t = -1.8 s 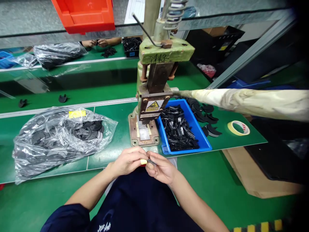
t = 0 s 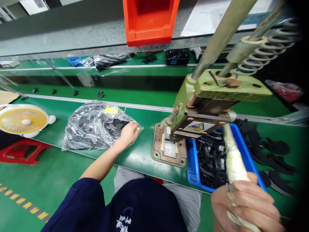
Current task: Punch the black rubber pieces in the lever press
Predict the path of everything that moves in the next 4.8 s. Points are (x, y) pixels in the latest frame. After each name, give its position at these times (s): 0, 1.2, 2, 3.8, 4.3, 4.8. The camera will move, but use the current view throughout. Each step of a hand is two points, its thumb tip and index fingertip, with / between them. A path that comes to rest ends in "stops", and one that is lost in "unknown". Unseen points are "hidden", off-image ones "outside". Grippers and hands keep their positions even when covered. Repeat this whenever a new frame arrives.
tape-wrapped press lever: (235, 164) (242, 168) (251, 173) (247, 172) (238, 169) (234, 165)
black crescent rubber piece: hidden (125, 127) (164, 138) (162, 140) stops
left hand: (137, 129)/(140, 128) (125, 131)/(122, 122) (169, 138)/(159, 133) (166, 140)/(161, 135) (126, 126)/(125, 125) (129, 127)/(126, 124)
right hand: (208, 183)/(203, 173) (241, 221)/(237, 218) (242, 219)/(235, 214) (244, 220)/(240, 216) outside/(240, 220) (248, 223)/(243, 210)

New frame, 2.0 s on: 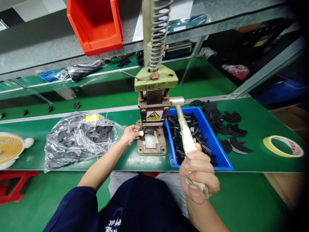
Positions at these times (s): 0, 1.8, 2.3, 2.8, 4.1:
black crescent rubber piece: hidden hidden hidden (108, 129) (127, 133)
left hand: (146, 133)/(139, 130) (146, 135)/(141, 132) (108, 132)/(107, 130) (112, 131)/(109, 130) (128, 133)/(126, 130)
right hand: (191, 181)/(189, 180) (192, 182)/(191, 180) (198, 193)/(198, 184) (195, 183)/(198, 175) (192, 179)/(191, 180)

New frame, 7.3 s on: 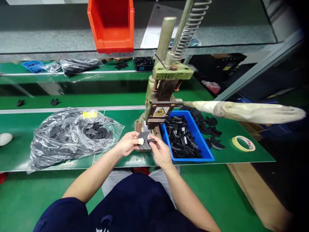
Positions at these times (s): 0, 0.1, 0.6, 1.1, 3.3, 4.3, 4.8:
narrow black plastic clip: (151, 140) (152, 141) (159, 138) (153, 148) hidden hidden hidden
black crescent rubber piece: (145, 145) (146, 146) (153, 145) (156, 152) (152, 148) (87, 101) (83, 100)
black crescent rubber piece: (144, 137) (145, 139) (151, 137) (154, 150) (152, 147) (86, 100) (82, 100)
left hand: (145, 141)/(140, 138) (146, 142)/(142, 139) (154, 141)/(149, 139) (147, 152)/(149, 152) (146, 153)/(151, 151) (90, 102)/(86, 102) unknown
right hand: (151, 143)/(149, 137) (151, 143)/(149, 139) (157, 141)/(155, 138) (156, 147)/(152, 145) (152, 148)/(153, 145) (172, 144)/(175, 142) unknown

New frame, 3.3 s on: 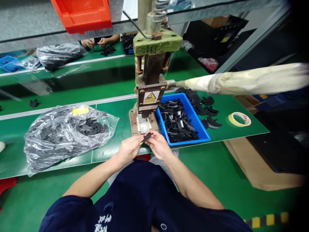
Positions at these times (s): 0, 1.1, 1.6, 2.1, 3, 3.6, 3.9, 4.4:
black crescent rubber piece: (147, 137) (73, 98) (68, 98) (63, 98) stops
black crescent rubber piece: (147, 137) (71, 96) (67, 97) (63, 98) stops
narrow black plastic clip: hidden hidden hidden hidden (147, 142) (144, 135) (140, 121) (144, 120)
left hand: (141, 144)/(146, 141) (78, 99)/(74, 99) unknown
right hand: (146, 137)/(148, 135) (168, 130)/(171, 128) unknown

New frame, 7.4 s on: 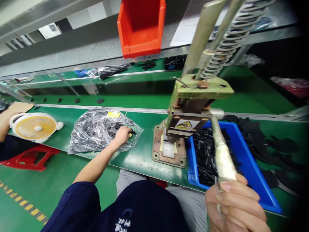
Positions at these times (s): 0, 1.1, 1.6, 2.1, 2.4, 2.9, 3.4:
black crescent rubber piece: (131, 133) (163, 142) (163, 142) (161, 141) stops
left hand: (128, 134)/(130, 133) (165, 139)/(160, 138) (161, 140)/(163, 138) (164, 140)/(162, 138) (165, 138)/(160, 137) (125, 134)/(127, 132) (131, 129)/(132, 128)

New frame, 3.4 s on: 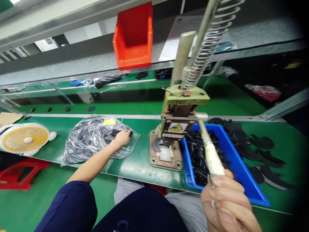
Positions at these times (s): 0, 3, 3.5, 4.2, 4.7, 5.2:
tape-wrapped press lever: (212, 158) hidden hidden (268, 136) stops
narrow black plastic clip: hidden hidden hidden (164, 156) (150, 155) (146, 150)
black crescent rubber piece: (157, 144) (161, 149) (157, 150) (154, 159) (148, 159) (143, 152)
black crescent rubber piece: (129, 134) (159, 141) (156, 143) (156, 151) (149, 155) (144, 149)
left hand: (128, 136)/(128, 135) (160, 145)/(158, 142) (161, 145)/(155, 142) (156, 156)/(155, 151) (142, 160)/(144, 160) (139, 154)/(140, 154)

